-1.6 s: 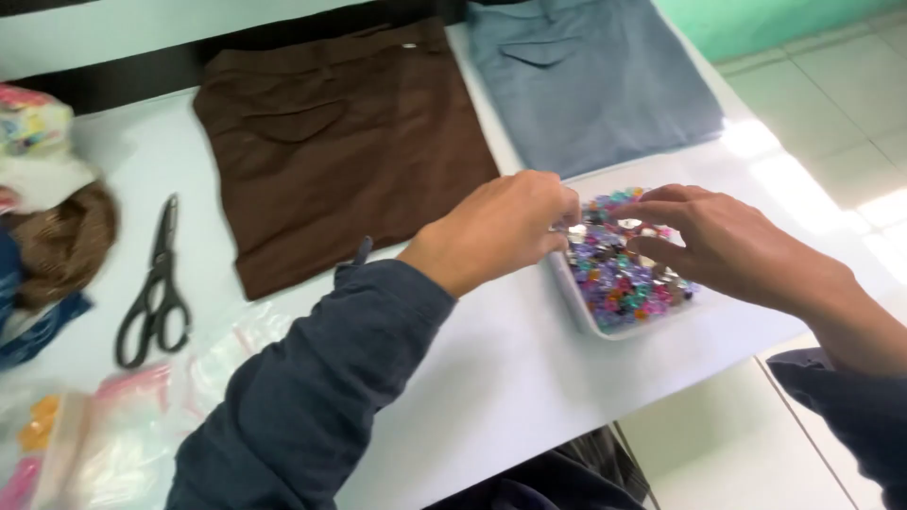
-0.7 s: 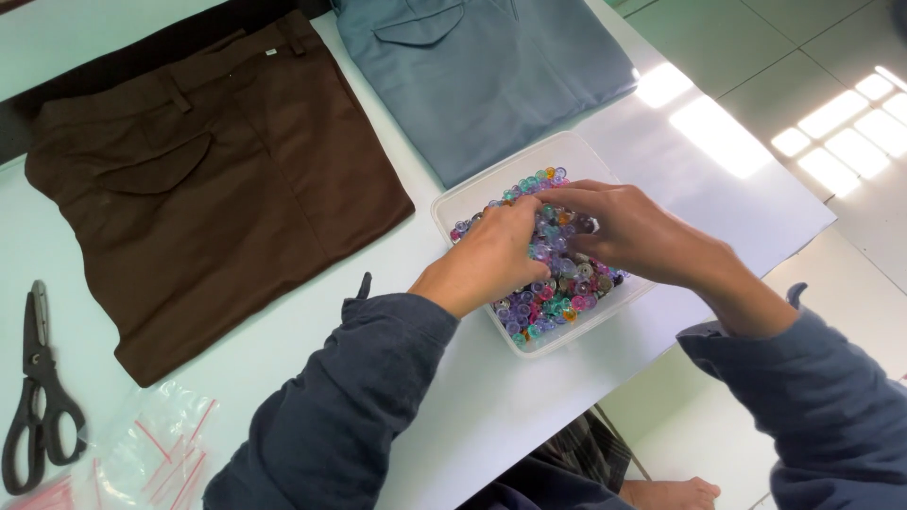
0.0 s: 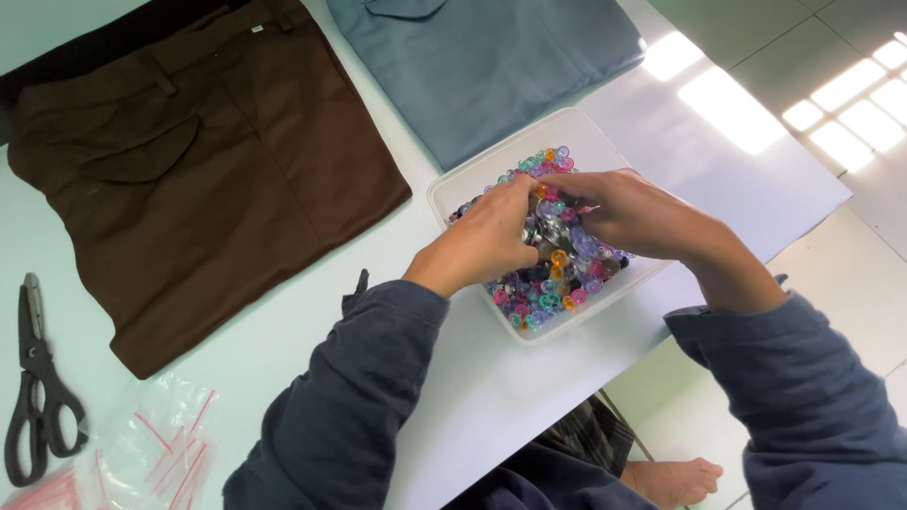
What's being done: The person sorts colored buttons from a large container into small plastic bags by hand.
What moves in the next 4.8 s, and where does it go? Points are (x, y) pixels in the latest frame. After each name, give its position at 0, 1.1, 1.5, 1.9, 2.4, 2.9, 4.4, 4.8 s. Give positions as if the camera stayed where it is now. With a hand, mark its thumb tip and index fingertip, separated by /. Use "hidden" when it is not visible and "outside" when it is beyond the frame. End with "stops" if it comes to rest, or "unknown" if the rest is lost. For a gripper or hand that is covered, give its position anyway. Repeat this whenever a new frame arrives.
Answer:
translucent teal button: hidden hidden hidden (537, 253) (529, 254) (401, 335) hidden hidden
left hand: (527, 263)/(531, 200) (524, 212)/(527, 176) (515, 263)/(514, 212) (509, 246)/(511, 238) (522, 262)/(519, 245) (399, 344)/(382, 330) (494, 307)/(495, 292) (495, 288)/(493, 274)
right hand: (593, 222)/(531, 186) (561, 205)/(548, 180) (551, 219)/(535, 202) (550, 258)/(545, 245) (533, 255)/(533, 249) (414, 338)/(410, 324) (524, 302)/(518, 293) (515, 303)/(513, 299)

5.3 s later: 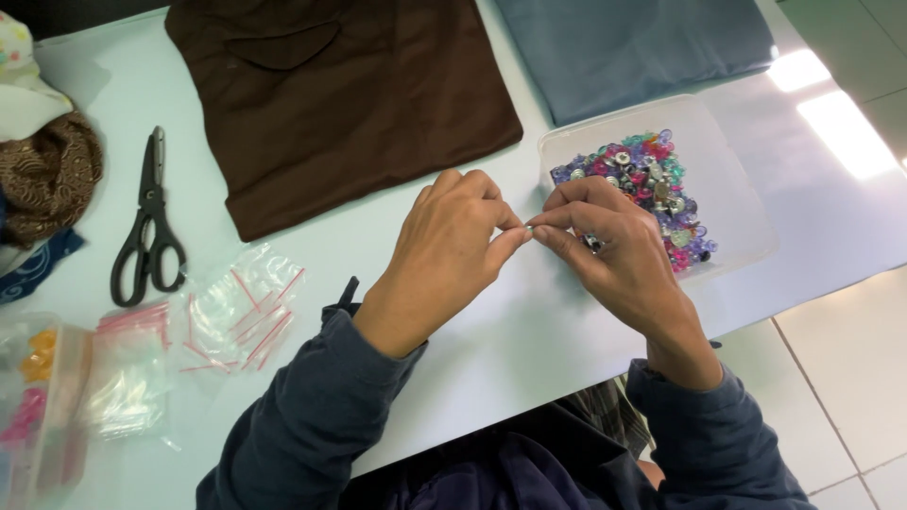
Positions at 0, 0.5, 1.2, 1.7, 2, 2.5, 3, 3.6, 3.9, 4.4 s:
translucent teal button: (529, 228) (450, 261) (453, 257) stops
translucent teal button: hidden hidden hidden hidden hidden (568, 246) (461, 262) hidden hidden hidden
left hand: (519, 234)/(510, 232) (435, 265)/(438, 252) (538, 243)/(544, 234) (606, 256)/(610, 254) (600, 251)/(603, 246) (555, 247)/(565, 242) (437, 278)/(443, 244) (533, 239)/(534, 224) (602, 259)/(603, 244) (593, 248)/(589, 241)
right hand: (539, 233)/(538, 226) (465, 258)/(465, 256) (555, 251)/(554, 234) (641, 264)/(643, 269) (635, 262)/(636, 266) (573, 255)/(571, 241) (472, 268)/(469, 254) (562, 257)/(554, 245) (627, 268)/(618, 262) (613, 269)/(610, 265)

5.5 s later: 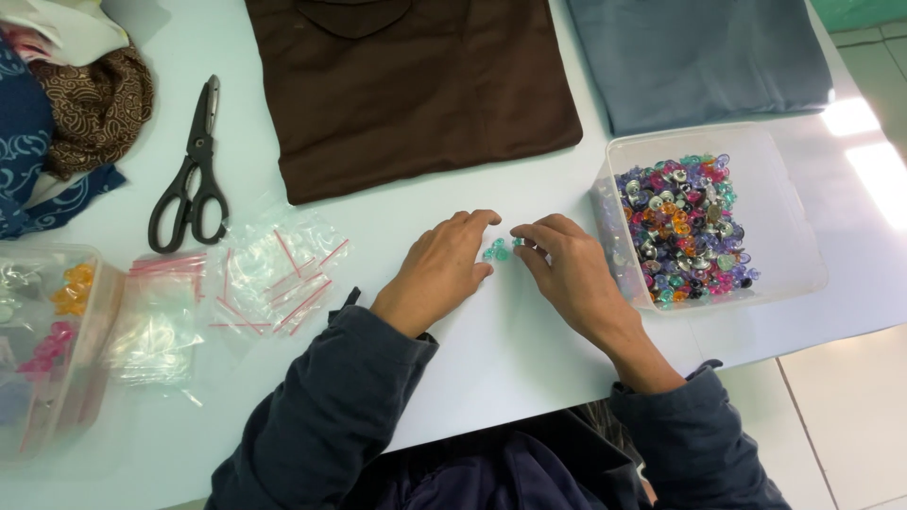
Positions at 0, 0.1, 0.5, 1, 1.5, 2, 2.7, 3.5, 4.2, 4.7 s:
translucent teal button: hidden hidden hidden hidden (730, 186) (605, 217) (520, 255) hidden hidden hidden
translucent teal button: hidden hidden hidden hidden hidden hidden hidden hidden (550, 258) (530, 255)
left hand: (481, 272)/(492, 223) (478, 265)/(486, 222) (489, 236)/(511, 215) (713, 189)/(720, 183) (720, 195)/(712, 181) (594, 220)/(585, 217) (519, 233)/(519, 227) (715, 195)/(716, 191) (544, 254)/(538, 257) (514, 257)/(514, 251)
right hand: (525, 249)/(518, 234) (519, 251)/(512, 235) (539, 260)/(531, 238) (755, 194)/(753, 184) (738, 194)/(732, 188) (612, 219)/(614, 211) (546, 252)/(545, 246) (738, 211)/(736, 200) (551, 262)/(561, 251) (541, 258)/(542, 243)

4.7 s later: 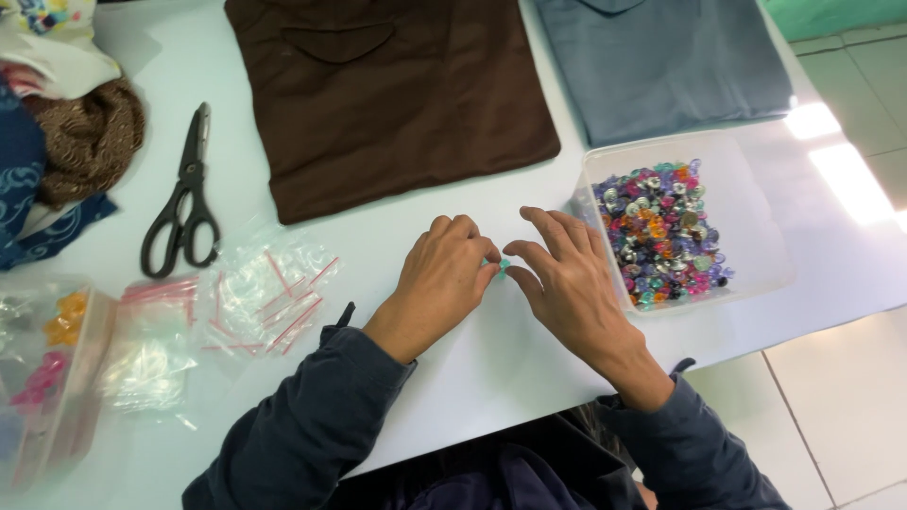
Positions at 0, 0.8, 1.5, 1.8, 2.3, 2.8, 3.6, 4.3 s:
translucent teal button: hidden hidden (597, 229) (502, 279) hidden hidden hidden hidden
translucent teal button: hidden hidden hidden hidden hidden hidden (659, 174) (485, 259)
left hand: (487, 267)/(488, 262) (687, 201)/(687, 195) (588, 236)/(588, 221) (489, 285)/(491, 277) (623, 207)/(626, 202) (651, 161)/(653, 165) (646, 175)/(654, 163) (480, 272)/(486, 251)
right hand: (513, 267)/(512, 253) (706, 219)/(703, 204) (601, 232)/(605, 217) (506, 280)/(512, 271) (616, 238)/(618, 225) (662, 180)/(665, 171) (672, 184)/(667, 179) (498, 262)/(490, 246)

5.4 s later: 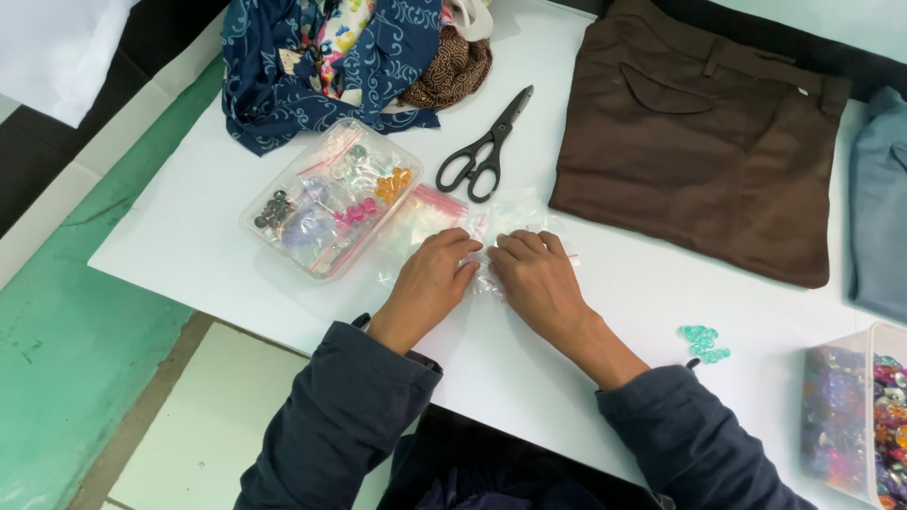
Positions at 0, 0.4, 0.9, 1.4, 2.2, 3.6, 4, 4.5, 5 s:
small clear zip bag with red seal: (507, 264) (526, 275) (770, 303) (778, 321) (728, 344) (721, 299) (711, 326) (696, 293) (721, 312)
left hand: (474, 262)/(481, 244) (499, 272)/(526, 227) (772, 301)/(764, 302) (779, 327)/(769, 318) (740, 385)/(758, 345) (724, 336)/(744, 280) (710, 367)/(735, 310) (699, 316)/(716, 280) (732, 348)/(750, 294)
right hand: (499, 265)/(493, 253) (556, 258)/(548, 256) (806, 316)/(786, 298) (788, 331)/(796, 328) (749, 376)/(750, 386) (708, 365)/(721, 352) (739, 343)/(756, 320) (727, 333)/(717, 318) (745, 334)/(742, 319)

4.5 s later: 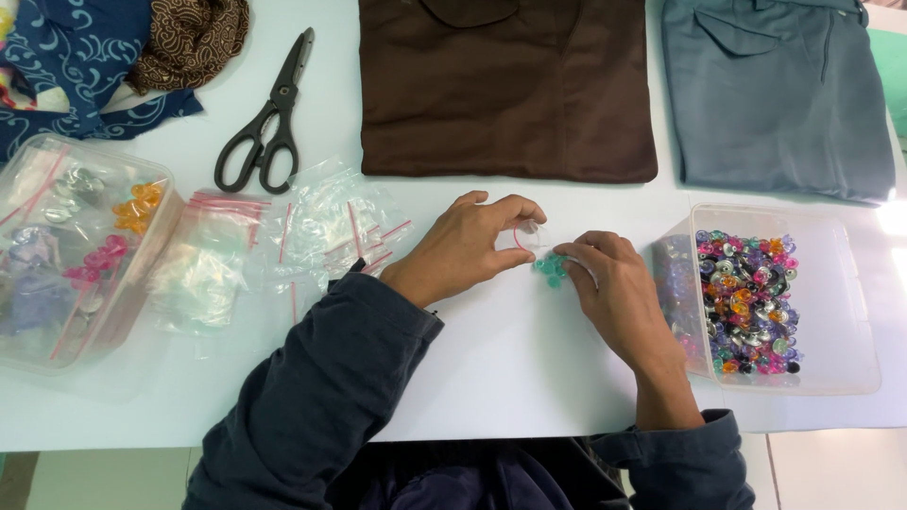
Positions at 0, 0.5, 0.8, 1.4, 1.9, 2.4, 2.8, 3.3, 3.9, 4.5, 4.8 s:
small clear zip bag with red seal: (524, 238) (542, 258) (538, 250) (512, 265) (544, 225) (508, 254) (537, 245) (508, 248) (516, 253) (516, 220) (506, 256)
left hand: (532, 263)/(540, 219) (557, 295)/(564, 230) (555, 294)/(558, 222) (519, 298)/(528, 243) (571, 275)/(570, 186) (513, 282)/(521, 228) (551, 283)/(565, 221) (511, 271)/(520, 225) (515, 280)/(529, 230) (533, 255)/(536, 189) (505, 286)/(519, 234)
right hand: (572, 265)/(561, 251) (587, 261)/(581, 247) (597, 244)/(589, 225) (567, 285)/(565, 266) (591, 250)/(596, 226) (544, 292)/(542, 279) (573, 264)/(578, 246) (554, 283)/(551, 252) (569, 263)/(566, 243) (531, 280)/(530, 261) (543, 267)/(536, 255)

